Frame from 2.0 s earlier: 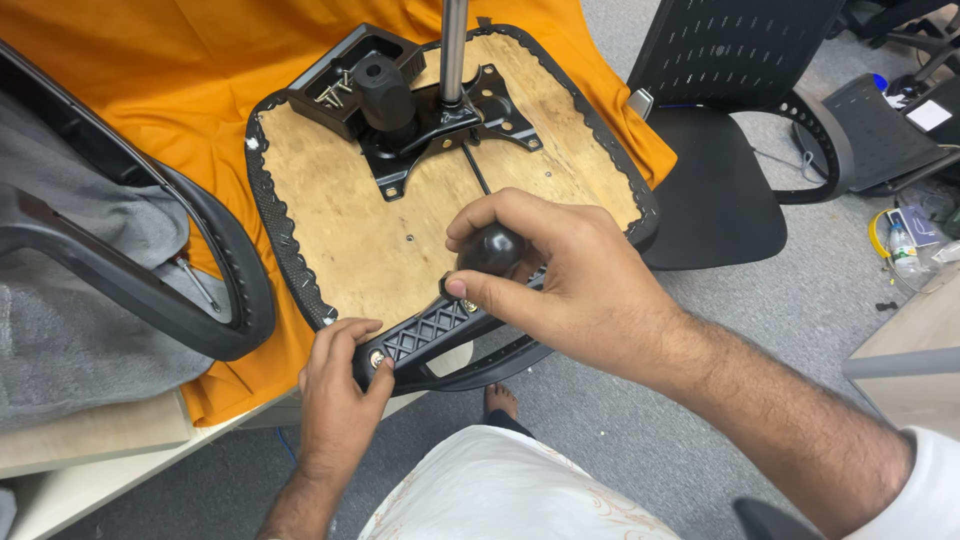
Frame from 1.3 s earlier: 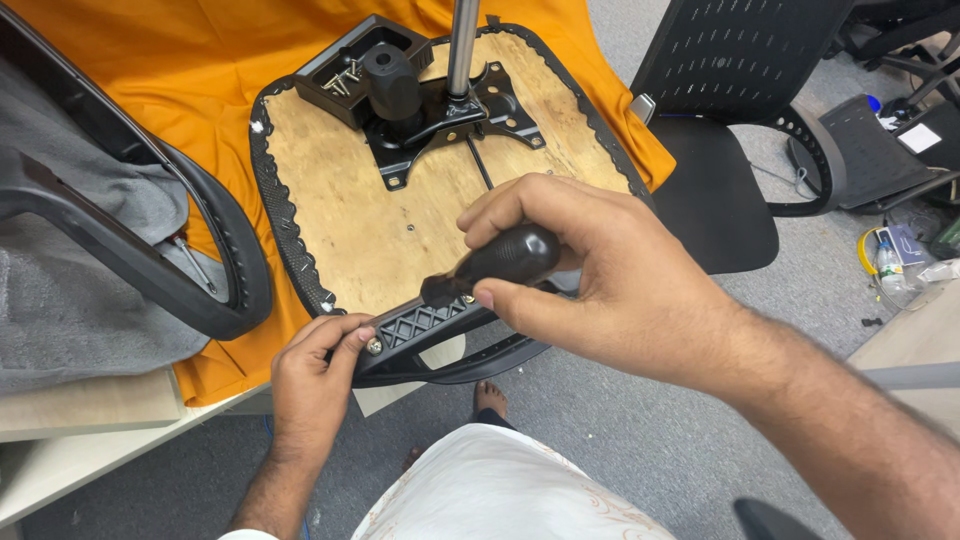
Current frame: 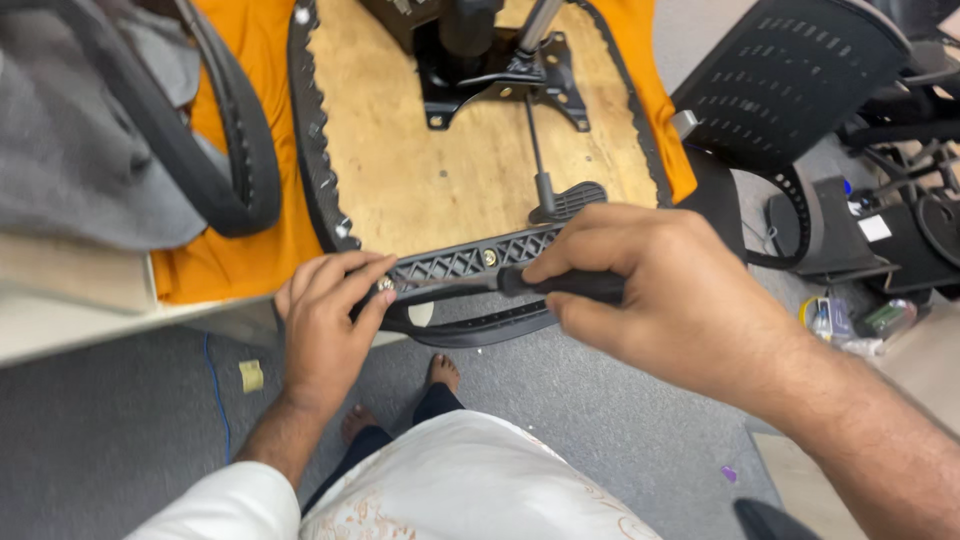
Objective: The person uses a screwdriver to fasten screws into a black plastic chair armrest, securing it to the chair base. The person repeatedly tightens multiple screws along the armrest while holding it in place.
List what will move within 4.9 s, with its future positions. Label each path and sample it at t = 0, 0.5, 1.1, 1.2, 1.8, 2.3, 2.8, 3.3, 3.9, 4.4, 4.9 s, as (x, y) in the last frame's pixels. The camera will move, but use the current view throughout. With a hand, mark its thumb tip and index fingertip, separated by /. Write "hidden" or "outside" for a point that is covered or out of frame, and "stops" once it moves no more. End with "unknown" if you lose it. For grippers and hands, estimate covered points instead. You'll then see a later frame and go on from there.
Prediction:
black-handled screwdriver: (537, 282) (475, 305) (492, 308) (455, 305) (473, 303) (469, 305) (456, 311) (442, 306) (444, 300) (417, 314) (456, 313)
left hand: (394, 298)/(391, 267) (392, 298)/(394, 285) (387, 299)/(386, 287) (388, 298)/(385, 287) (392, 303)/(388, 294) stops
right hand: (557, 306)/(539, 281) (528, 367)/(474, 346) (523, 357)/(476, 287) (529, 364)/(471, 315) (505, 355)/(500, 300) (497, 346)/(481, 263) (481, 356)/(481, 283) (444, 341)/(429, 276) (453, 328)/(442, 292) (454, 361)/(406, 304) (464, 343)/(466, 289)

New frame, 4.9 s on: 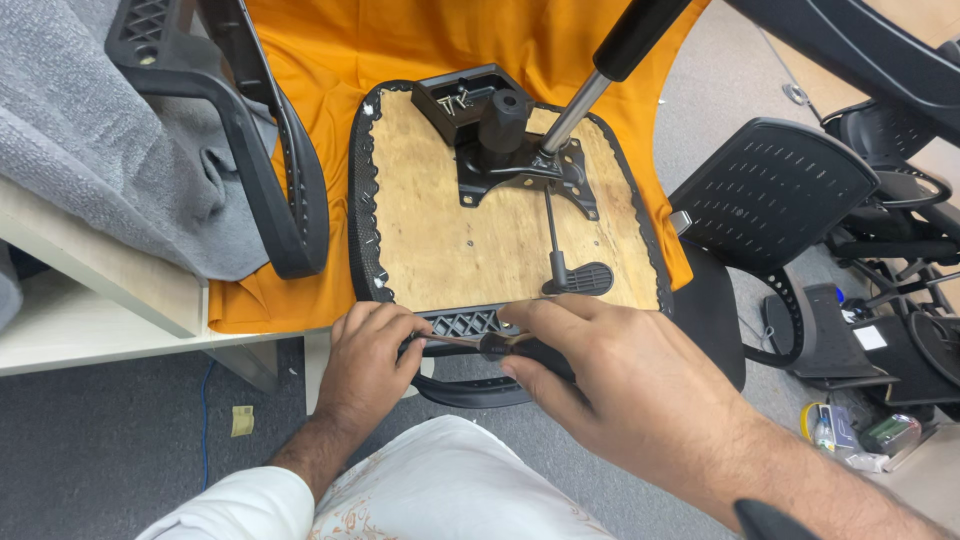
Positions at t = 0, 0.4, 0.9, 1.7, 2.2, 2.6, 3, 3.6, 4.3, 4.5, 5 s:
black-handled screwdriver: (507, 348) (504, 362) (516, 348) (511, 359) (531, 346) (519, 339) (507, 328) (507, 329) (515, 337) (509, 326) (499, 345)
left hand: (421, 343)/(424, 334) (424, 348)/(425, 335) (421, 348)/(427, 336) (426, 354)/(427, 341) (427, 346)/(429, 331) (426, 347)/(428, 334) (428, 346)/(428, 334) (425, 352)/(430, 342) (423, 349)/(424, 330) (420, 350)/(416, 325) (416, 350)/(406, 324)
right hand: (513, 374)/(515, 329) (522, 398)/(533, 360) (539, 382)/(528, 343) (565, 415)/(516, 354) (554, 387)/(537, 320) (517, 395)/(504, 318) (524, 366)/(495, 305) (537, 369)/(515, 320) (518, 394)/(549, 357) (526, 390)/(517, 326) (515, 397)/(496, 295)

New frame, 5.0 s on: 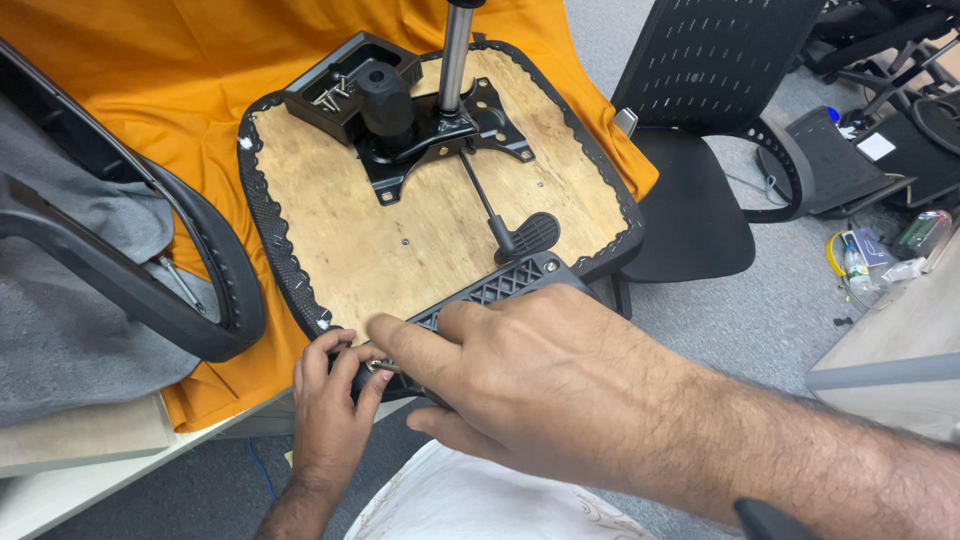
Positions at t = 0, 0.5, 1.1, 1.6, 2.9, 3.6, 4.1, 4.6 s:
black-handled screwdriver: (408, 380) (385, 368) (518, 293) (520, 269) (446, 324) (419, 361) (415, 402) (398, 408)
right hand: (438, 428)/(392, 327) (426, 433)/(428, 373) (548, 291)/(553, 259) (564, 260)/(562, 245) (478, 328)/(474, 285) (457, 386)/(447, 355) (472, 453)/(432, 445) (461, 476)/(418, 462)

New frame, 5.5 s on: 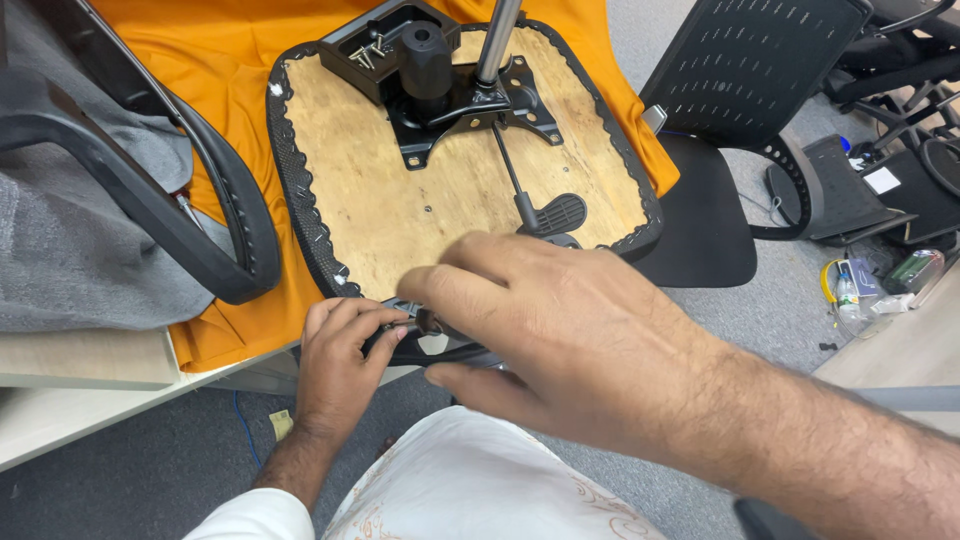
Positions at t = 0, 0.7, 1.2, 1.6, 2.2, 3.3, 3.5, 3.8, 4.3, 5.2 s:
black-handled screwdriver: (430, 321) (423, 324) (423, 330) (424, 329) (429, 345) (375, 337) (393, 341) (419, 348) (419, 331) (448, 322)
right hand: (447, 388)/(416, 295) (444, 387)/(396, 350) (439, 365)/(439, 329) (431, 371)/(428, 323) (424, 396)/(397, 315) (446, 390)/(388, 375) (449, 406)/(384, 362) (425, 375)/(380, 312) (424, 368)/(406, 303) (443, 339)/(436, 270)

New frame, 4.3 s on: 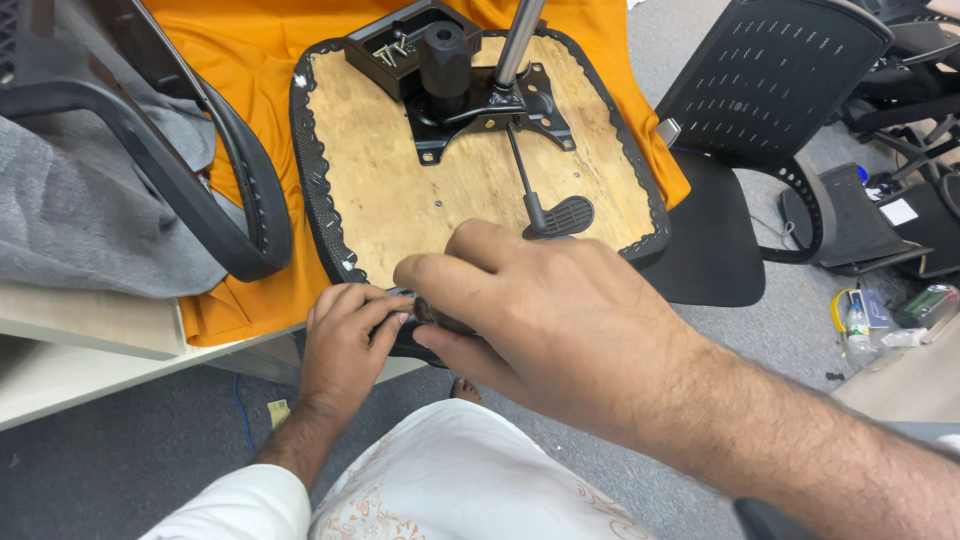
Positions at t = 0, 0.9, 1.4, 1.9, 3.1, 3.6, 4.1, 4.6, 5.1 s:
black-handled screwdriver: (432, 312) (461, 305) (462, 309) (438, 289) (387, 318) (474, 269) (497, 276) (474, 287) (443, 316)
right hand: (435, 348)/(421, 284) (455, 321)/(453, 254) (467, 332)/(462, 274) (426, 319)/(431, 257) (438, 359)/(401, 320) (489, 291)/(481, 243) (535, 293)/(532, 245) (513, 314)/(494, 274) (493, 364)/(473, 325)

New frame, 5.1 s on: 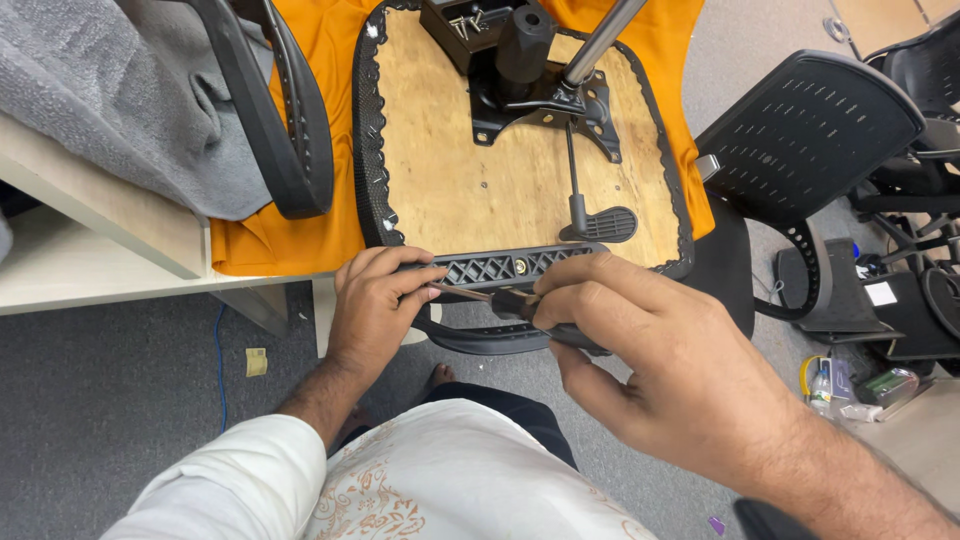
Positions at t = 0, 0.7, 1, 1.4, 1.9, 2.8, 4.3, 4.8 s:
black-handled screwdriver: (518, 305) (521, 300) (512, 300) (510, 286) (517, 279) (520, 295) (533, 288) (498, 284)
left hand: (435, 293)/(444, 276) (437, 296)/(441, 285) (438, 295)/(435, 282) (433, 293)/(433, 278) (431, 294)/(435, 276) (435, 298)/(423, 286) (432, 296)/(431, 282) (433, 297)/(432, 286)
right hand: (558, 360)/(549, 319) (526, 334)/(525, 270) (519, 328)/(502, 280) (535, 330)/(494, 263) (528, 356)/(523, 293) (554, 382)/(518, 336) (558, 363)/(522, 307) (526, 377)/(494, 306)

